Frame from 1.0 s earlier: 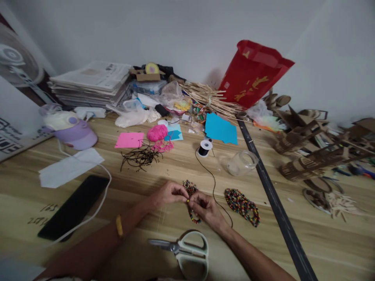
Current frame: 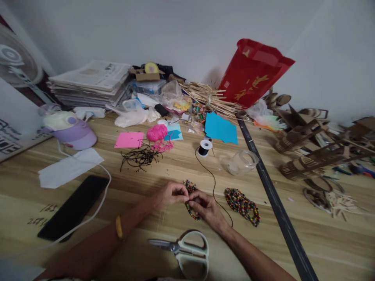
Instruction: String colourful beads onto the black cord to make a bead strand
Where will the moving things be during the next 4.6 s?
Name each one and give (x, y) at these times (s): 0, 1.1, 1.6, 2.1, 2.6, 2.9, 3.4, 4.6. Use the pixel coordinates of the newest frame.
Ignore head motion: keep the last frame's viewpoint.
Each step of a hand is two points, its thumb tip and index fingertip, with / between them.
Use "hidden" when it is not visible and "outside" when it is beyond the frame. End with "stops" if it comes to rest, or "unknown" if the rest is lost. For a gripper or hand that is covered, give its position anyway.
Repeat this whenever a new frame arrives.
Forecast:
colourful bead strand on black cord: (192, 212) (196, 215) (205, 214) (204, 214) (200, 214) (195, 210) (184, 210) (181, 209)
left hand: (189, 200)/(188, 201) (190, 209)/(188, 210) (190, 208)/(187, 210) (190, 207)/(188, 208) (190, 203)/(188, 204) (191, 198)/(189, 200) (192, 199)/(191, 204) (193, 203)/(189, 206)
right hand: (189, 203)/(190, 203) (202, 193)/(200, 193) (230, 219)/(227, 223) (229, 227)/(228, 233) (223, 212)/(220, 218) (214, 206)/(210, 213) (195, 205)/(191, 212) (191, 200)/(190, 203)

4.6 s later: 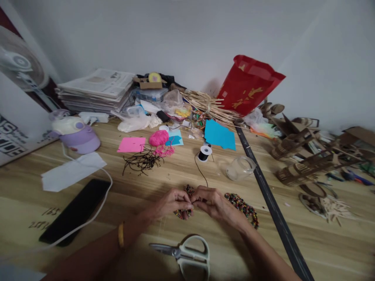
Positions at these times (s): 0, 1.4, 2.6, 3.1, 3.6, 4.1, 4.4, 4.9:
colourful bead strand on black cord: (183, 212) (183, 210) (182, 208) (182, 208) (184, 205) (188, 204) (190, 202) (190, 207)
left hand: (195, 206)/(191, 209) (194, 204)/(191, 207) (191, 201)/(188, 205) (191, 202)/(189, 205) (191, 198)/(190, 202) (191, 200)/(190, 203) (193, 205)/(193, 210) (195, 209)/(193, 214)
right hand: (193, 203)/(191, 206) (193, 203)/(193, 208) (195, 201)/(190, 196) (192, 202)/(191, 203) (196, 199)/(192, 205) (201, 203)/(195, 206) (199, 204)/(191, 207) (194, 204)/(191, 207)

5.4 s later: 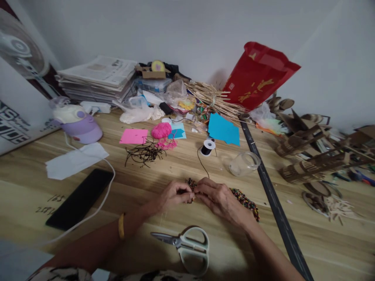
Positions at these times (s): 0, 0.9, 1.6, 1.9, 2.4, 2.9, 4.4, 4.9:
left hand: (194, 196)/(193, 202) (194, 192)/(189, 194) (193, 193)/(188, 194) (193, 198)/(188, 195) (191, 201)/(189, 203) (191, 198)/(192, 205) (197, 197)/(191, 196) (196, 197)/(191, 196)
right hand: (198, 195)/(194, 198) (199, 192)/(198, 196) (190, 203)/(188, 206) (194, 203)/(193, 209) (196, 188)/(193, 193) (195, 197)/(192, 201) (198, 193)/(195, 194) (195, 193)/(193, 196)

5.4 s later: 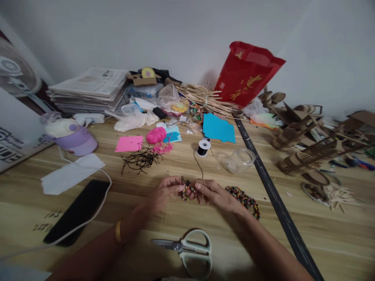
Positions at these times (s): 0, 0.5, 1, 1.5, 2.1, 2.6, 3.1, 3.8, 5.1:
colourful bead strand on black cord: (187, 193) (187, 195) (187, 197) (190, 208) (188, 213) (187, 215) (185, 212) (185, 208) (180, 211)
left hand: (185, 187)/(184, 188) (183, 183)/(181, 183) (185, 186)/(181, 186) (190, 198)/(185, 197) (191, 200)/(186, 199) (191, 204)/(191, 203) (191, 204)/(189, 201) stops
right hand: (195, 185)/(190, 197) (194, 192)/(191, 200) (193, 203)/(189, 201) (196, 208)/(196, 210) (189, 196)/(189, 200) (189, 202)/(184, 202) (192, 196)/(192, 200) (192, 194)/(193, 199) (191, 195)/(189, 199)

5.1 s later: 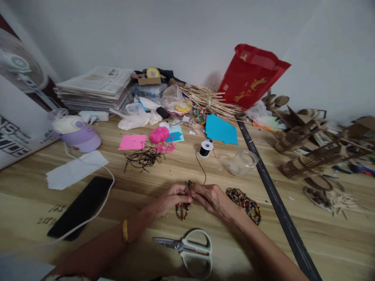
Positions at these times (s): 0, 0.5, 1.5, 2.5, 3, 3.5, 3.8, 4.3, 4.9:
left hand: (194, 201)/(192, 200) (192, 193)/(189, 195) stops
right hand: (193, 195)/(191, 199) (194, 191)/(192, 188) (190, 190)/(192, 193) (192, 193)/(187, 194) (192, 192)/(188, 194) (192, 191)/(192, 194) stops

